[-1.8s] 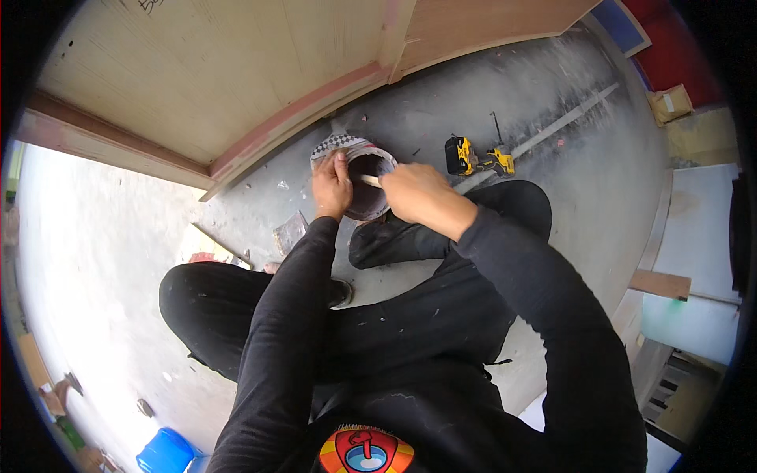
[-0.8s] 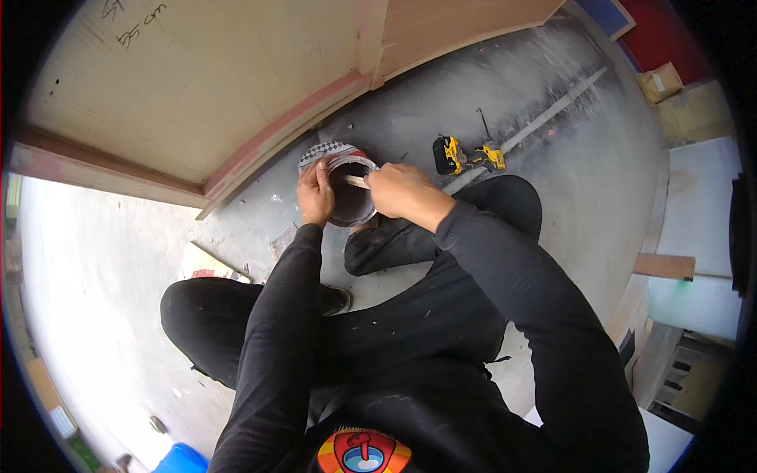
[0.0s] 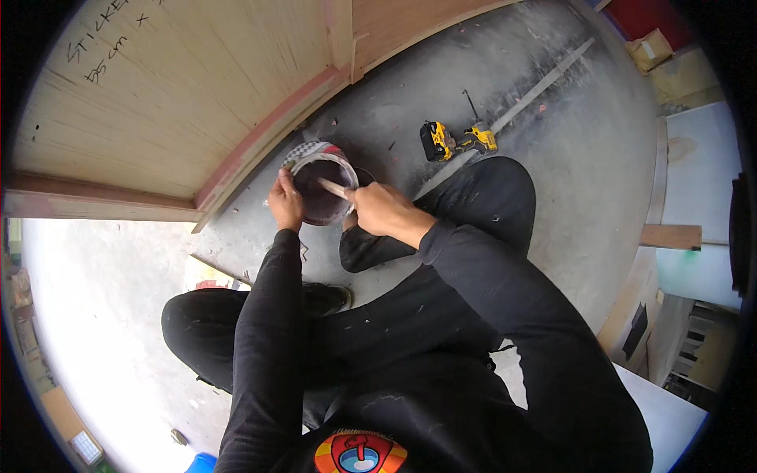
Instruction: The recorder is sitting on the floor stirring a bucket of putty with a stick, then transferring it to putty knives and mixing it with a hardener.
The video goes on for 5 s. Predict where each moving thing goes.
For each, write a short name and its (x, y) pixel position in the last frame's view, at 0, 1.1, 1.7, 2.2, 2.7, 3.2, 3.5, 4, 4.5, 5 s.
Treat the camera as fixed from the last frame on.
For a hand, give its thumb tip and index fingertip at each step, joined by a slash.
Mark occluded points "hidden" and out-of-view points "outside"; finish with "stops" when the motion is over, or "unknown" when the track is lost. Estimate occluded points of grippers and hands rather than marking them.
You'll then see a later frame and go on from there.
wooden stirring stick: (339, 190) (331, 186) (326, 205) (339, 201) (347, 204) (338, 188) (334, 190) (327, 195) (326, 175) hidden
left hand: (282, 168)/(291, 170) (290, 167)/(301, 163) (288, 169)/(302, 165) (295, 167)/(305, 164) (294, 167)/(305, 163) (286, 168)/(300, 164) (285, 168)/(299, 164) (281, 168)/(294, 165) (275, 165)/(290, 163) (285, 162)/(298, 161)
right hand: (359, 209)/(358, 204) (340, 207)/(344, 206) (337, 228)/(339, 227) (363, 211)/(363, 208) (365, 218)/(368, 217) (346, 186)/(345, 184) (344, 193)/(345, 192) (338, 200)/(341, 195) (338, 196)/(338, 192) (335, 217)/(336, 215)

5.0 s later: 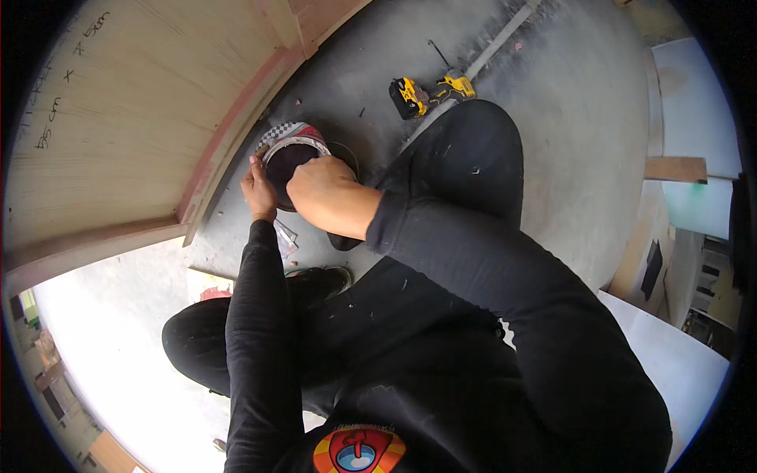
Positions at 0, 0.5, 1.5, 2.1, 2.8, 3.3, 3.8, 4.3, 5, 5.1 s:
wooden stirring stick: hidden hidden (303, 163) (292, 162) (310, 185) (308, 165) (321, 161) (322, 168) (322, 169) (318, 179)
left hand: (251, 155)/(267, 150) (252, 156)/(265, 152) (249, 150)/(265, 149) (246, 152)/(262, 151) (251, 152)/(264, 149) (255, 149)/(269, 146) (261, 145)/(273, 142) (264, 145)/(275, 141) (260, 155)/(272, 148) (263, 153)/(273, 147)
right hand: (310, 201)/(311, 197) (307, 203)/(310, 203) (316, 184)/(319, 182) (305, 185)/(308, 183) (326, 201)/(333, 201) (323, 188)/(331, 183) (346, 180)/(335, 165) (346, 187)/(351, 179) (359, 169)/(359, 164) (350, 175)/(349, 171)

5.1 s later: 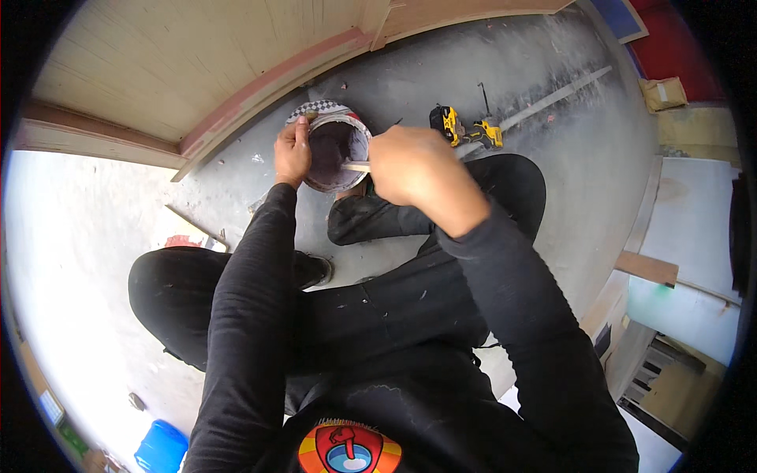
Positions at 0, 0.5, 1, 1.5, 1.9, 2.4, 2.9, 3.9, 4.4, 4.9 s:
wooden stirring stick: (361, 167) (348, 163) (356, 153) (345, 155) (348, 156) (338, 160) (353, 157) (351, 155) (346, 156) (367, 161)
left hand: (302, 119)/(311, 118) (303, 119)/(312, 118) (300, 122)/(311, 122) (295, 122)/(306, 121) (293, 124)/(304, 123) (293, 123)/(307, 121) (281, 126)/(309, 123) (309, 119)/(325, 118) (314, 117)/(329, 115) (319, 113)/(332, 112)
right hand: (395, 176)/(392, 172) (369, 173)/(368, 169) (375, 162)/(374, 160) (365, 152)/(364, 146) (364, 156)/(365, 152) (358, 159)/(357, 153) (378, 159)/(376, 156) (379, 155)/(380, 151) (371, 155)/(376, 153) (397, 154)/(403, 152)

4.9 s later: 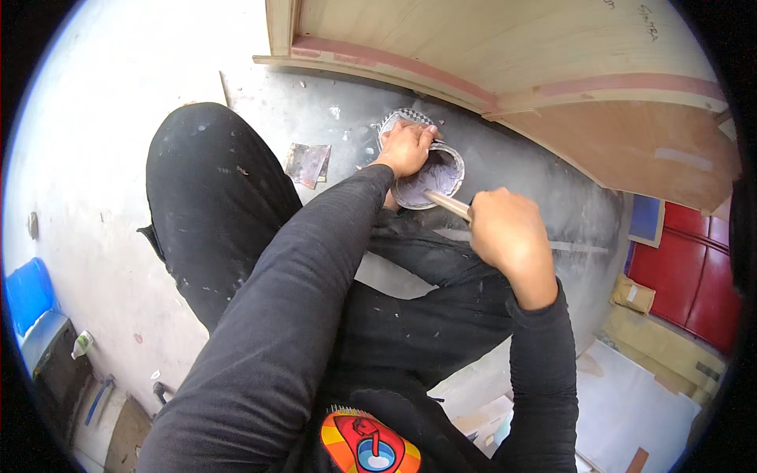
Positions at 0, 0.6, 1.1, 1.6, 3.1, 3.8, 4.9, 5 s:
putty can with checkered label: (426, 163) (424, 165) (419, 162) (410, 157) (392, 147) (388, 144) (407, 162) (408, 164)
wooden stirring stick: (452, 206) (434, 195) (437, 192) (443, 185) (450, 182) (450, 189) (447, 190) (441, 194)
left hand: (433, 132)/(435, 138) (428, 132)/(433, 136) (416, 121)/(423, 131) (404, 109)/(414, 123) (375, 99)/(393, 113) (371, 104)/(385, 116) (398, 117)/(407, 131) (400, 120)/(407, 132)
right hand: (480, 221)/(481, 222) (446, 211)/(456, 205) (445, 209)/(446, 200) (442, 180)/(444, 177) (461, 173)/(452, 179) (466, 177)/(456, 189) (455, 181)/(449, 192) (452, 182)/(445, 193)

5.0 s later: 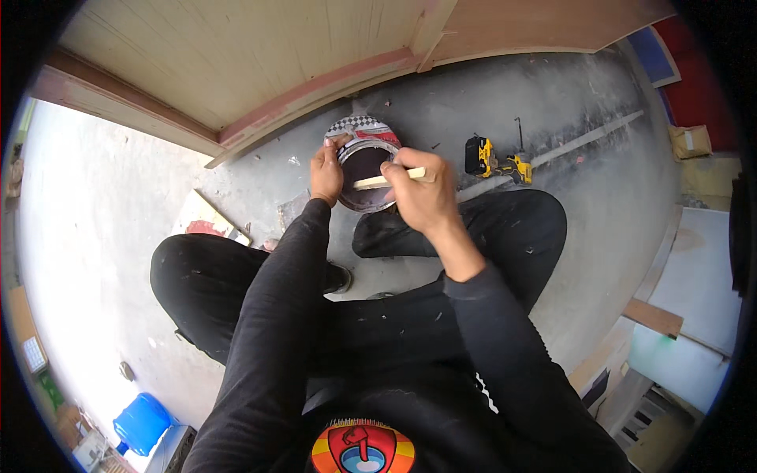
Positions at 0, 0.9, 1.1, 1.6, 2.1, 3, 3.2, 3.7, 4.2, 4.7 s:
wooden stirring stick: (383, 180) (383, 187) (394, 189) (389, 183) (397, 185) (419, 177) (412, 191) (421, 191) (394, 185) (387, 181)
right hand: (384, 164)/(388, 176) (379, 178)/(390, 182) (391, 175)/(403, 183) (392, 184)/(403, 183) (407, 184)/(411, 183) (464, 151)/(457, 158) (428, 185)/(423, 189) (440, 177)/(441, 190) (401, 183)/(403, 188) (390, 175)/(398, 182)

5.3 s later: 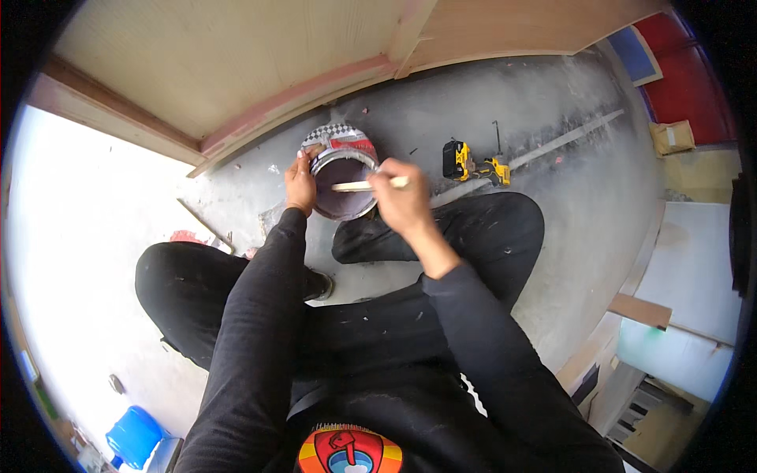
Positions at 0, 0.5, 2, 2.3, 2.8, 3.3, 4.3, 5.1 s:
left hand: (302, 150)/(322, 148) (302, 149)/(322, 149) (313, 146)/(332, 146) (312, 147)/(330, 147) (309, 145)/(330, 147) (320, 144)/(336, 145) (309, 144)/(329, 145) (309, 144)/(329, 147)
right hand: (370, 179)/(372, 183) (369, 180)/(376, 185) (368, 190)/(371, 195) (372, 183)/(375, 189) (370, 192)/(375, 190) (375, 197)/(378, 195) (355, 179)/(365, 192) (360, 191)/(369, 198)

